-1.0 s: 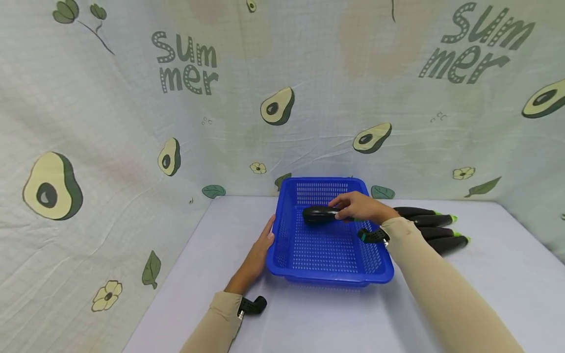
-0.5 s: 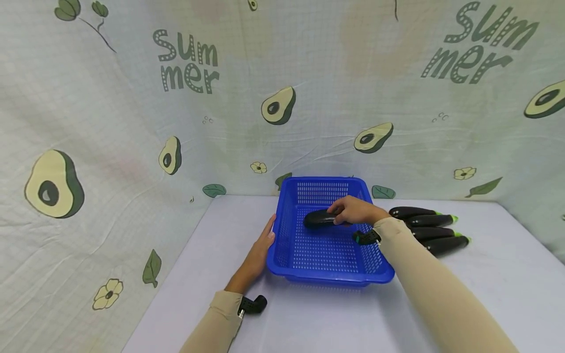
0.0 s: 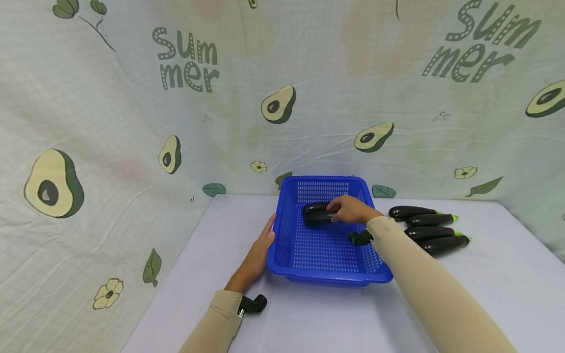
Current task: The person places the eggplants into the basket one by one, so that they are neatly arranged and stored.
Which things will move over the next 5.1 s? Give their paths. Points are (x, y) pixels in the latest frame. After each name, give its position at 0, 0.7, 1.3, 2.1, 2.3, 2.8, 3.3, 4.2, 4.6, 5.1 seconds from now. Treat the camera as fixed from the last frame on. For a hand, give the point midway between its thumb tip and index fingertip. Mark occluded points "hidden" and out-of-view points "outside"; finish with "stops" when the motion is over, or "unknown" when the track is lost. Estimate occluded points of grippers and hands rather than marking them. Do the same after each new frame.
right hand: (333, 217) (332, 214) (333, 213) (335, 212) (335, 213) (334, 215) (334, 211) (332, 210) (333, 204) (345, 196)

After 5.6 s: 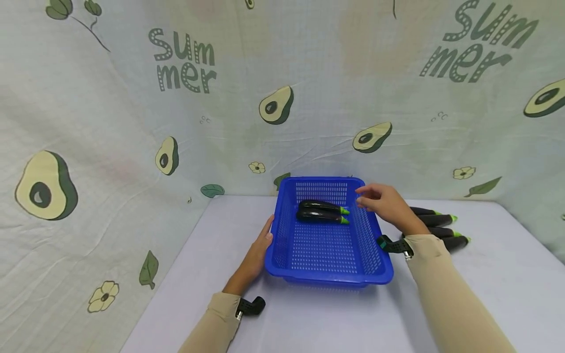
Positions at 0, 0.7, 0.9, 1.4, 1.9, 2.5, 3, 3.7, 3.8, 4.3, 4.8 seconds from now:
dark purple eggplant with green stem: (452, 243) (452, 243) (452, 243) (452, 243) (452, 243) (452, 243) (452, 243) (452, 243) (452, 243) (443, 248) (442, 250)
right hand: (360, 197) (383, 206) (387, 209) (405, 216) (428, 223) (450, 228) (455, 234) (449, 243) (449, 244) (449, 248) (446, 252)

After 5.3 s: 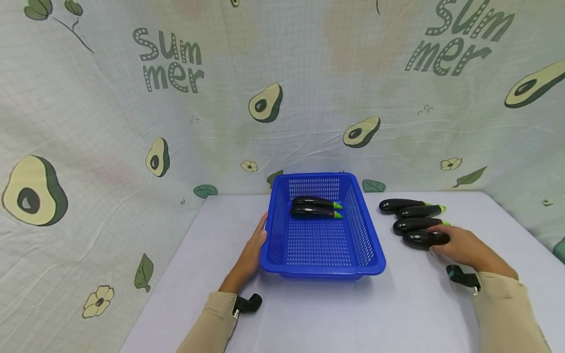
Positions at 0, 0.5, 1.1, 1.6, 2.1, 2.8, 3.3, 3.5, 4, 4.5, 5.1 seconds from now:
dark purple eggplant with green stem: (428, 239) (427, 240) (427, 232) (427, 226) (427, 222) (425, 222) (419, 218) (416, 217) (407, 216) (401, 215) (397, 211)
right hand: (436, 244) (436, 245) (432, 235) (433, 226) (434, 220) (432, 219) (427, 215) (425, 214) (415, 214) (410, 211) (404, 208)

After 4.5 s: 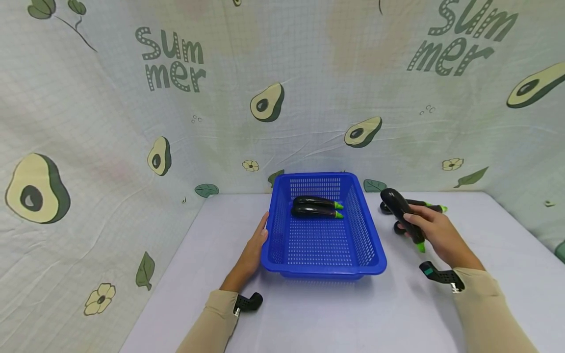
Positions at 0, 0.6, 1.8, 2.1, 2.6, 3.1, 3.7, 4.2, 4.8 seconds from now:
dark purple eggplant with green stem: (403, 215) (398, 211) (370, 199) (364, 197) (347, 197) (334, 196) (319, 194) (316, 197) (316, 198)
right hand: (411, 211) (405, 208) (374, 196) (366, 194) (350, 195) (337, 195) (322, 194) (316, 196) (315, 198)

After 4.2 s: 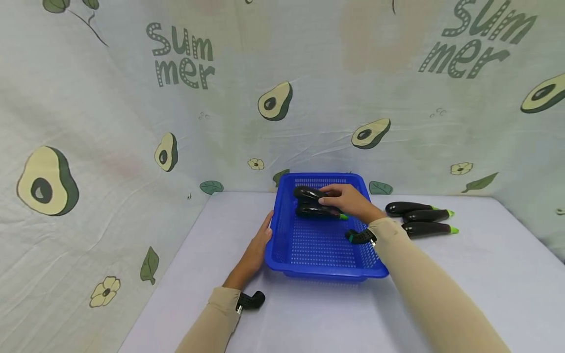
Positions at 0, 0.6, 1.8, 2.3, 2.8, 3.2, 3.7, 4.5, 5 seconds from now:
dark purple eggplant with green stem: (321, 198) (321, 199) (320, 210) (320, 218) stops
right hand: (321, 197) (320, 199) (321, 213) (321, 219) (321, 220) (324, 220) (324, 220) (341, 189) (395, 188)

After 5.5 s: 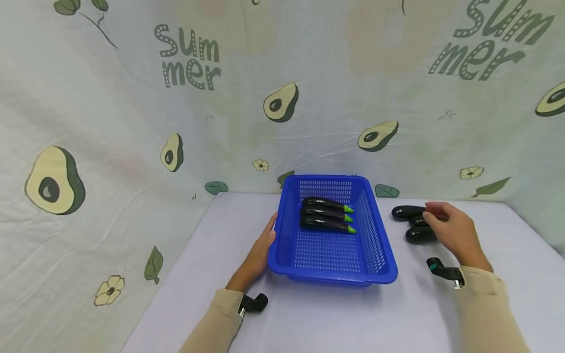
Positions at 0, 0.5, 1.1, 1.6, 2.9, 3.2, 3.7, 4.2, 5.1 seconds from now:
right hand: (432, 211) (450, 227) (453, 234) (451, 237) (438, 243) (436, 242) (434, 236) (436, 232) (436, 228)

